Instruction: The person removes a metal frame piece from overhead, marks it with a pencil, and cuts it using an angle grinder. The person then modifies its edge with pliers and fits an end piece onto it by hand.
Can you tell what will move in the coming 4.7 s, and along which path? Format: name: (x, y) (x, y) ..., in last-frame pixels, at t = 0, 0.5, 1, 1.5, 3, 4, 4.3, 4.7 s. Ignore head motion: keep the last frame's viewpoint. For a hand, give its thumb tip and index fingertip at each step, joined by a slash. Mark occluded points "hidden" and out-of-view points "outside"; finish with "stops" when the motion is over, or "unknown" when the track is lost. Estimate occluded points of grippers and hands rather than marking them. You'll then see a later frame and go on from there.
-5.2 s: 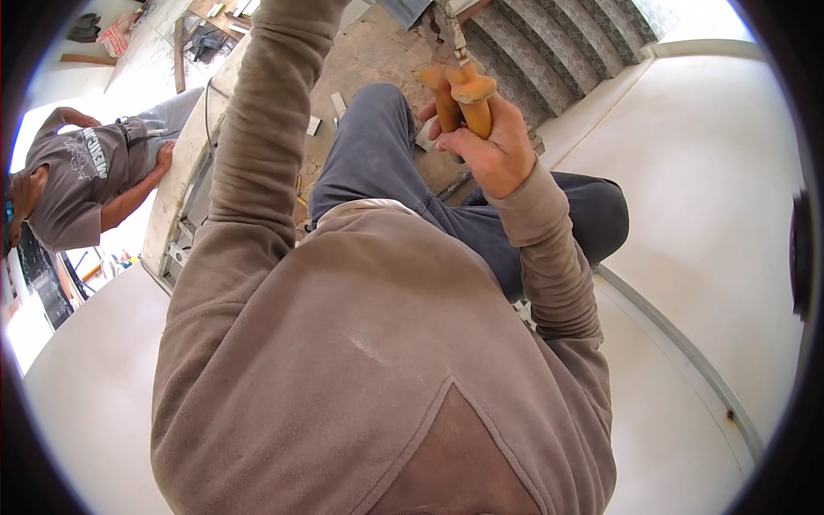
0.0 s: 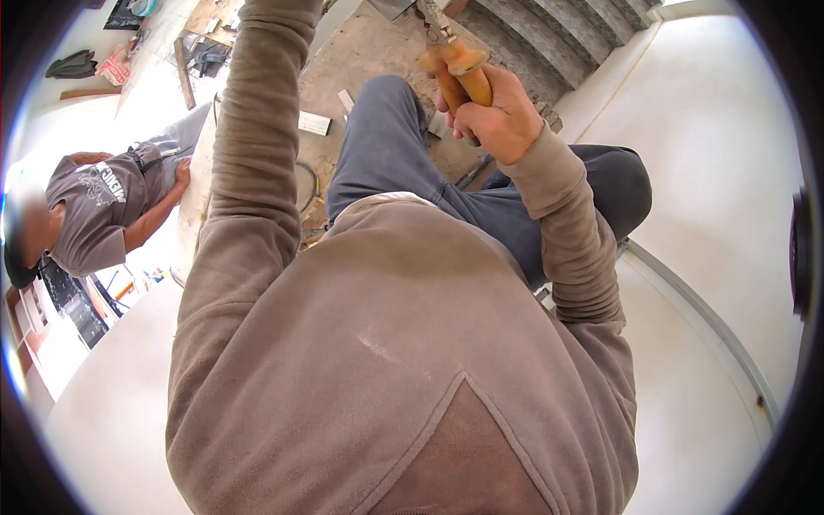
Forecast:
orange-handled pliers: hidden hidden (451, 67) (417, 55) (406, 50) stops
long metal frame profile: hidden hidden hidden (298, 90) outside hidden hidden outside
short metal end piece: (438, 125) (438, 125) (438, 125) (438, 125) outside outside outside outside

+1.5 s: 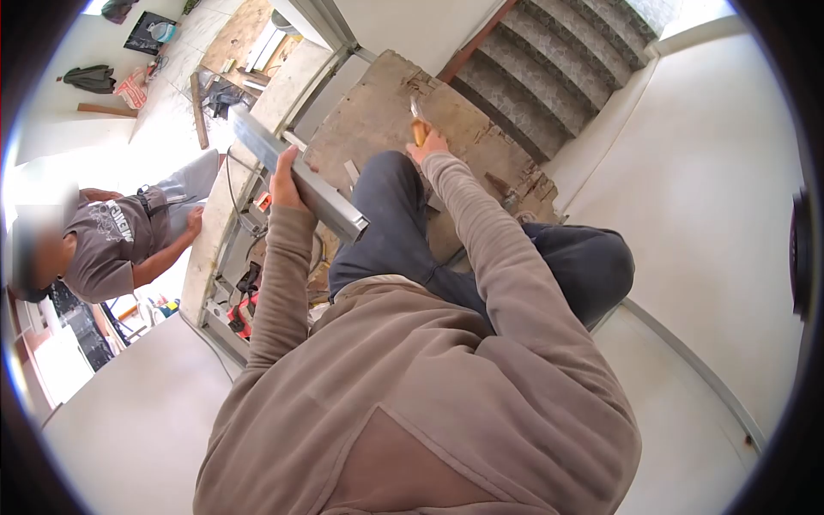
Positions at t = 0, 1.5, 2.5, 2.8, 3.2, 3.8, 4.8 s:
long metal frame profile: (300, 174) (280, 61) hidden hidden (385, 79) (290, 82) (437, 137)
short metal end piece: (435, 202) (463, 152) (418, 240) (406, 271) (412, 272) hidden (529, 126)
left hand: (290, 144)/(296, 152) (223, 32)/(247, 32) (254, 24)/(196, 20) (264, 22)/(201, 15) (244, 19)/(220, 19) (321, 42)/(349, 33) (503, 139)/(499, 110)
right hand: (413, 147)/(428, 140) (443, 73)/outside (417, 96)/(441, 27) (421, 95)/(438, 33) (413, 97)/(444, 45) (476, 70)/(497, 35) (527, 135)/(526, 118)

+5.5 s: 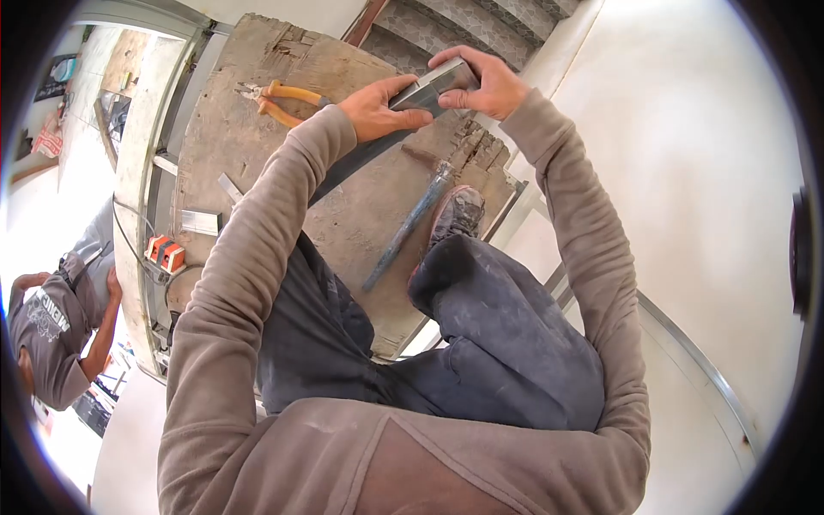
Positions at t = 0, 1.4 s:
short metal end piece: (448, 79) (431, 97)
left hand: (431, 118)/(424, 92) (409, 105)/(416, 110)
right hand: (442, 107)/(434, 68) (425, 120)/(420, 92)

